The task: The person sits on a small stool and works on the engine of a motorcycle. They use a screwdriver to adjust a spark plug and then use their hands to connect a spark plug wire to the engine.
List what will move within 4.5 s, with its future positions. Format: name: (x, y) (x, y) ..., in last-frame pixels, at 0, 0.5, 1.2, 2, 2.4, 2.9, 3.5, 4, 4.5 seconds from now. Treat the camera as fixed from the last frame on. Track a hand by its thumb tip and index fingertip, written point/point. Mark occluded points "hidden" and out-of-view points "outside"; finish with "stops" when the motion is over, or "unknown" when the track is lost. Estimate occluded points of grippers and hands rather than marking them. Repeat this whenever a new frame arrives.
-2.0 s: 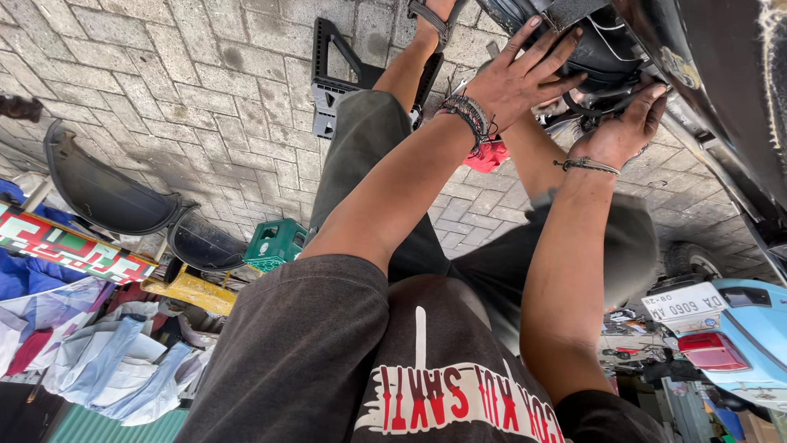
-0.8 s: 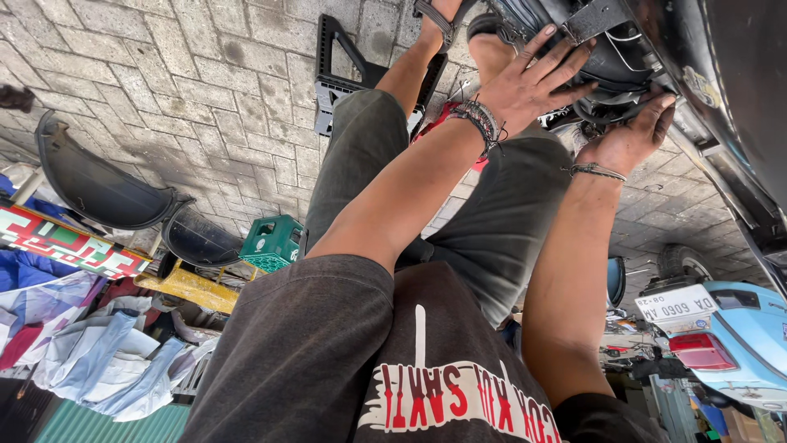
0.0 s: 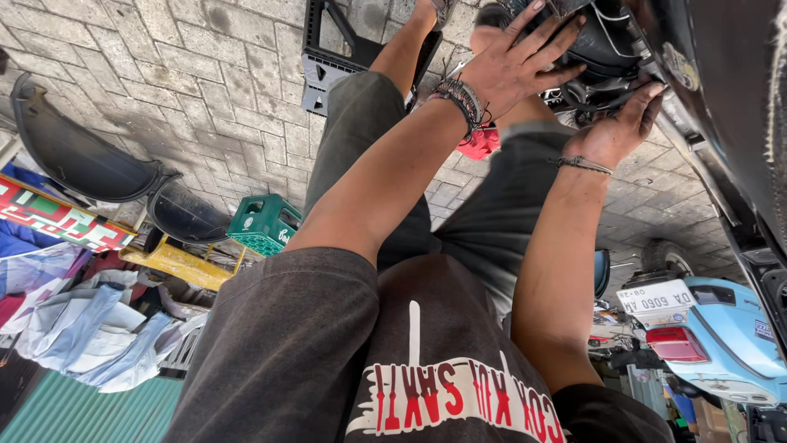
left hand: (550, 67)/(600, 61) (546, 65)/(596, 65) (541, 70)/(600, 64) (545, 68)/(598, 65) (553, 66)/(604, 64) (540, 77)/(599, 66) (553, 73)/(602, 63) (529, 71)/(594, 69) (537, 68)/(594, 69)
right hand: (659, 94)/(661, 79) (660, 92)/(658, 74) (659, 92)/(655, 66) (662, 90)/(655, 65) (660, 93)/(651, 70) (674, 88)/(666, 66) (662, 88)/(659, 66) stops

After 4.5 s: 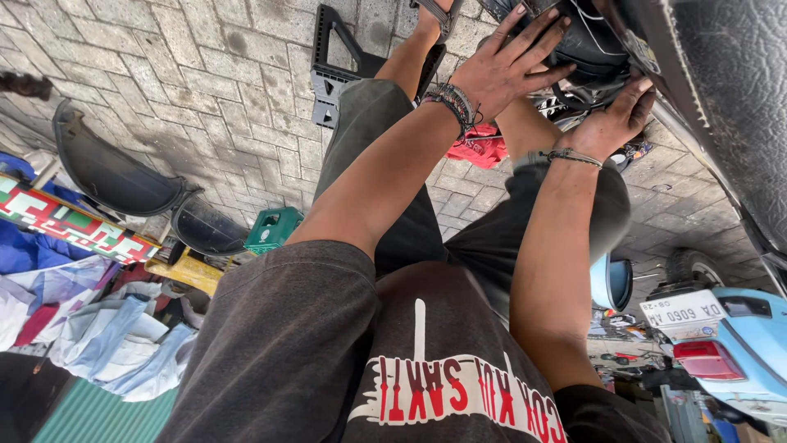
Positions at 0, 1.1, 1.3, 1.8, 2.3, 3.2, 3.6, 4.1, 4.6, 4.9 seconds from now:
spark plug with white insulator: hidden hidden hidden (571, 189) (559, 184) hidden hidden (604, 100) hidden hidden
black spark plug wire with cap: hidden (635, 138) (566, 135) (535, 187) hidden hidden hidden (589, 116) (574, 121) (574, 121)
left hand: (527, 70)/(581, 66) (569, 160)/(586, 115) (580, 186)/(582, 142) (552, 212)/(529, 198) (575, 218)/(528, 200) (526, 111)/(547, 119) (507, 122)/(510, 108) (560, 121)/(572, 110) (553, 116)/(580, 85) (540, 169)/(545, 164)
right hand: (656, 84)/(661, 64) (613, 157)/(614, 146) (555, 157)/(578, 157) (550, 194)/(562, 183) (545, 201)/(530, 211) (600, 150)/(603, 126) (578, 125)/(579, 119) (605, 86)/(592, 100) (538, 130)/(545, 119) (556, 122)/(561, 120)

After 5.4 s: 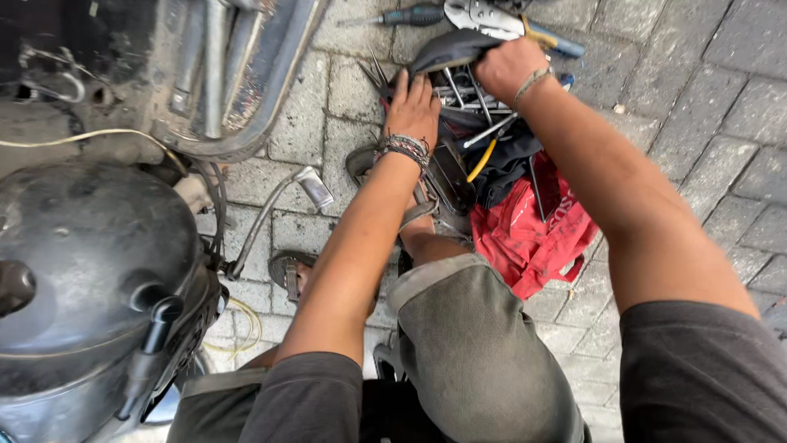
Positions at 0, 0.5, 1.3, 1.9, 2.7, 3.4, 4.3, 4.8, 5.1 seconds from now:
spark plug with white insulator: hidden (488, 78) (472, 89) (466, 93) (425, 129) (359, 169) (312, 363) outside outside
spark plug with white insulator: hidden (535, 62) (531, 65) (519, 74) hidden hidden hidden hidden hidden
dark tool pouch: (467, 84) (469, 96) (449, 94) stops
metal screwdriver shaft: hidden hidden hidden hidden hidden hidden (578, 112) outside outside
left hand: (441, 116)/(440, 102) (441, 125)/(446, 87) (461, 112)/(459, 100) (451, 101)/(457, 103) (420, 128)/(433, 116) (365, 173)/(379, 151) (322, 376)/(344, 342) outside outside
right hand: (489, 81)/(501, 97) (494, 65)/(506, 69) (497, 70)/(511, 86) (490, 80)/(501, 91) (485, 101)/(476, 76) (483, 110)/(474, 109) (529, 130)/(501, 101) unknown

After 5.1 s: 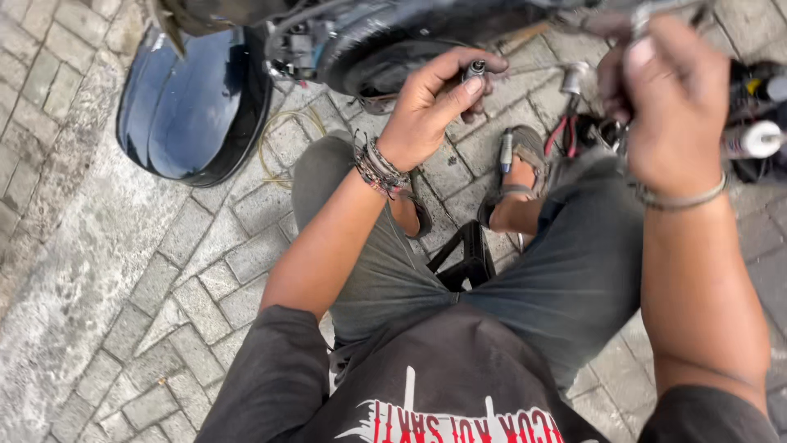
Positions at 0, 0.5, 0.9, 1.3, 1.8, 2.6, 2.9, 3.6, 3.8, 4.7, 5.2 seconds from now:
spark plug with white insulator: (475, 74) (419, 65) (412, 85) (413, 91) (409, 75) (421, 58) (418, 62) (421, 71) (418, 72) (421, 84) (413, 76)
metal screwdriver shaft: (639, 25) (456, 58) (524, 65) (507, 103) (486, 85) (461, 70) (459, 75) (465, 86) (460, 84) (459, 94) (461, 82)
left hand: (483, 87)/(504, 72) (415, 73)/(441, 65) (414, 76)/(434, 73) (418, 79)/(434, 93) (414, 63)/(436, 77) (419, 69)/(441, 63) (432, 69)/(441, 70) (437, 75)/(439, 80) (434, 78)/(437, 78) (436, 89)/(423, 99) (428, 71)/(434, 78)
right hand: (643, 47)/(603, 32) (468, 77)/(461, 62) (624, 13)/(606, 4) (555, 99)/(566, 78) (508, 103)/(496, 87) (495, 93)/(465, 67) (493, 95)/(465, 74) (489, 105)/(467, 101) (485, 103)/(459, 85) (481, 116)/(466, 88) (482, 109)/(468, 64)

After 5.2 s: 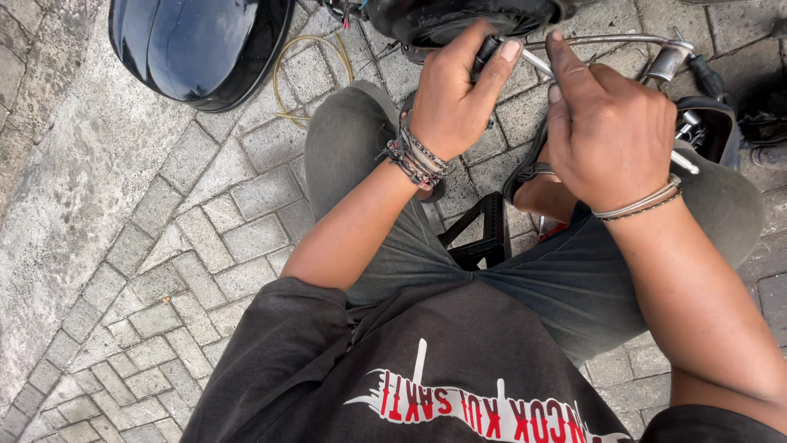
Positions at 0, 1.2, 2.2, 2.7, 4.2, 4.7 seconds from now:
spark plug with white insulator: (487, 52) (404, 59) (325, 27) hidden (344, 90) (344, 103)
metal screwdriver shaft: (544, 66) (457, 110) (384, 62) (383, 68) (437, 100) (421, 128)
blue and grey screwdriver handle: hidden hidden hidden (460, 115) (509, 197) (500, 209)
left hand: (511, 51)/(512, 56) (435, 58)/(435, 63) (339, 23)/(354, 27) (251, 21)/(240, 1) (358, 100)/(380, 98) (358, 116)/(376, 112)
right hand: (558, 101)/(556, 40) (487, 100)/(454, 142) (427, 74)/(436, 73) (476, 145)/(460, 116) (505, 190)/(479, 144) (488, 203)/(459, 160)

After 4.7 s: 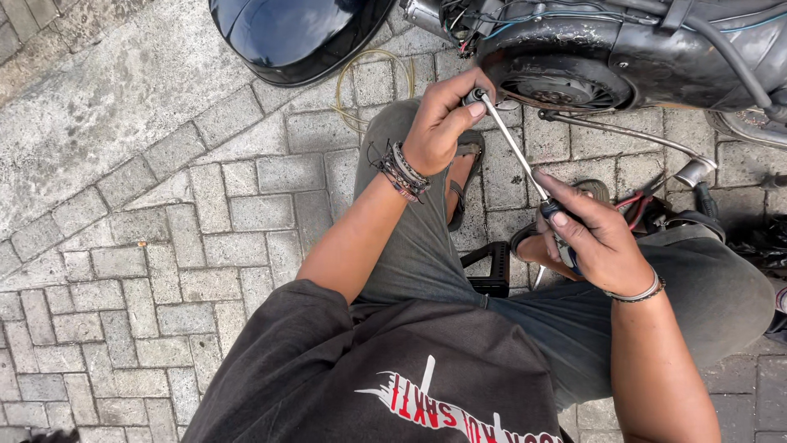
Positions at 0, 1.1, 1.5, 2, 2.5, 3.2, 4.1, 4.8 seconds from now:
spark plug with white insulator: (473, 98) (483, 116) (467, 83) (486, 99) (491, 123) (483, 93) (542, 188) (533, 179)
metal screwdriver shaft: (514, 145) (512, 148) (518, 140) (519, 139) (518, 152) (574, 102) (722, 108) outside
blue and grey screwdriver handle: (561, 234) (553, 216) (557, 228) (560, 227) (567, 216) (575, 200) (613, 157) (704, 156)
left hand: (484, 112)/(492, 116) (499, 125)/(495, 131) (480, 109)/(480, 107) (502, 110)/(503, 118) (507, 131)/(492, 133) (493, 114)/(493, 120) (544, 203)/(546, 204) (538, 198)/(536, 200)
right hand: (553, 225)/(536, 183) (552, 228)/(542, 189) (553, 218)/(541, 172) (557, 216)/(541, 171) (555, 226)/(546, 188) (576, 191)/(574, 156) (679, 135)/(692, 132) outside

